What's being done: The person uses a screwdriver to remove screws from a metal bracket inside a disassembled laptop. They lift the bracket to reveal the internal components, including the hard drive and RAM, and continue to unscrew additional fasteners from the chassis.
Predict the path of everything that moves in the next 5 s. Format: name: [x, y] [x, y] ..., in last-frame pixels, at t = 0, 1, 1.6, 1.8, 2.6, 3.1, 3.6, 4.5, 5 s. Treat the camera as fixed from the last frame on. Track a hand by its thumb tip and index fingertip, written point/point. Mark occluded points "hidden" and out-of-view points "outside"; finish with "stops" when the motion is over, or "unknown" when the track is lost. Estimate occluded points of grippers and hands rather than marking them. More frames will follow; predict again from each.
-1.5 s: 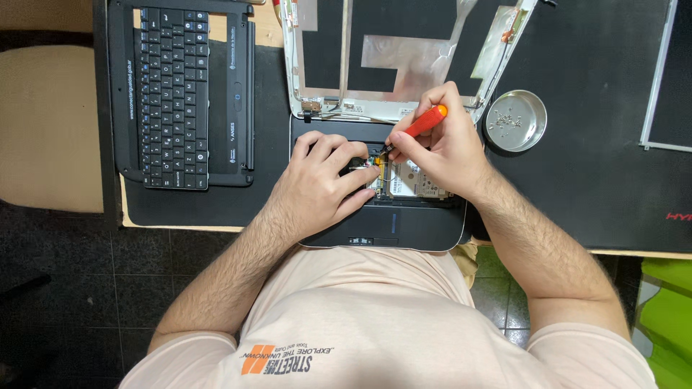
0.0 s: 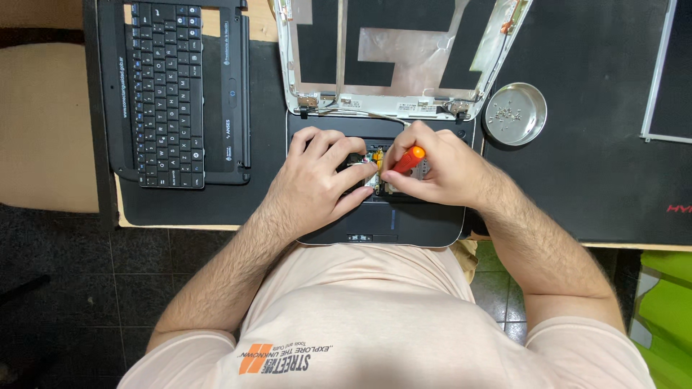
red and orange screwdriver: [408, 161] [405, 170] [399, 180] [401, 184] [399, 185] [404, 180] [398, 179] [394, 170] [389, 170]
left hand: [375, 186]/[370, 170] [370, 181]/[369, 172] [369, 187]/[367, 184] [370, 194]/[367, 193] [373, 195]/[366, 194] [370, 192]/[364, 193] [361, 191]/[357, 196] [371, 195]/[363, 194] [370, 196]/[361, 196]
right hand: [386, 173]/[397, 156] [383, 184]/[390, 165] [382, 191]/[387, 176] [383, 199]/[389, 181] [403, 188]/[384, 183] [394, 194]/[385, 187] [401, 177]/[378, 183] [390, 181]/[375, 167] [388, 177]/[372, 165]

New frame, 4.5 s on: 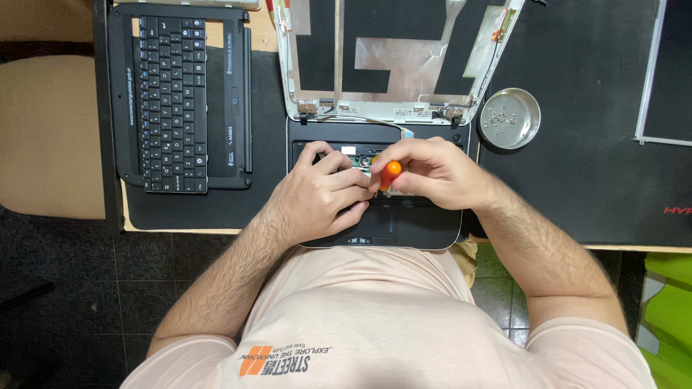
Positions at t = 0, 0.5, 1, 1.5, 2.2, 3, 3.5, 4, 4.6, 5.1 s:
red and orange screwdriver: [390, 173] [386, 173] [390, 170] [571, 113] [599, 113] [389, 193] [373, 195] [376, 191] [415, 172] [400, 180]
left hand: [369, 198]/[362, 198] [368, 199]/[360, 199] [369, 198]/[361, 198] [370, 197]/[369, 194] [370, 196]/[371, 195] [369, 198]/[364, 197] [365, 197]/[360, 197] [365, 196]/[357, 199] [366, 194]/[364, 193] [376, 191]/[366, 173]
right hand: [387, 183]/[372, 171] [385, 181]/[370, 168] [389, 174]/[371, 166] [529, 123]/[569, 99] [565, 104]/[591, 109] [395, 194]/[386, 177] [392, 192]/[389, 178] [384, 195]/[384, 172] [404, 179]/[407, 164] [394, 182]/[396, 168]

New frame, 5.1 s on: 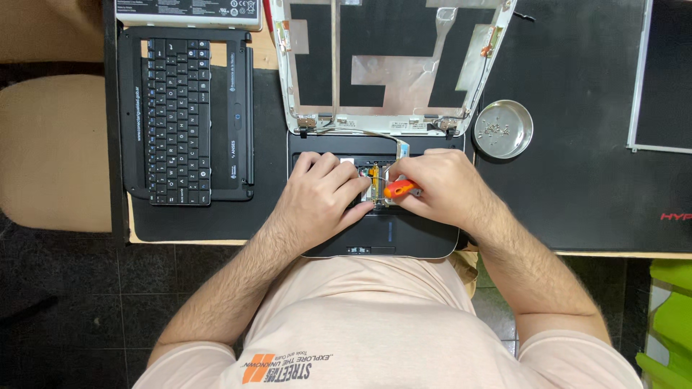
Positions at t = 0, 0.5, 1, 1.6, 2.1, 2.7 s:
red and orange screwdriver: [399, 189] [400, 194] [405, 192] [420, 189] [418, 172] [381, 177]
small silver wireless card: [367, 193] [370, 191] [330, 183] [274, 169] [269, 162] [269, 162]
left hand: [375, 200]/[365, 183] [377, 198]/[364, 181] [340, 193]/[328, 170] [278, 174]/[273, 154] [328, 201]/[324, 202] [305, 188]/[309, 185]
right hand: [393, 191]/[394, 178] [391, 194]/[391, 177] [392, 191]/[394, 181] [403, 190]/[403, 177] [398, 183]/[393, 169] [362, 189]/[369, 174]

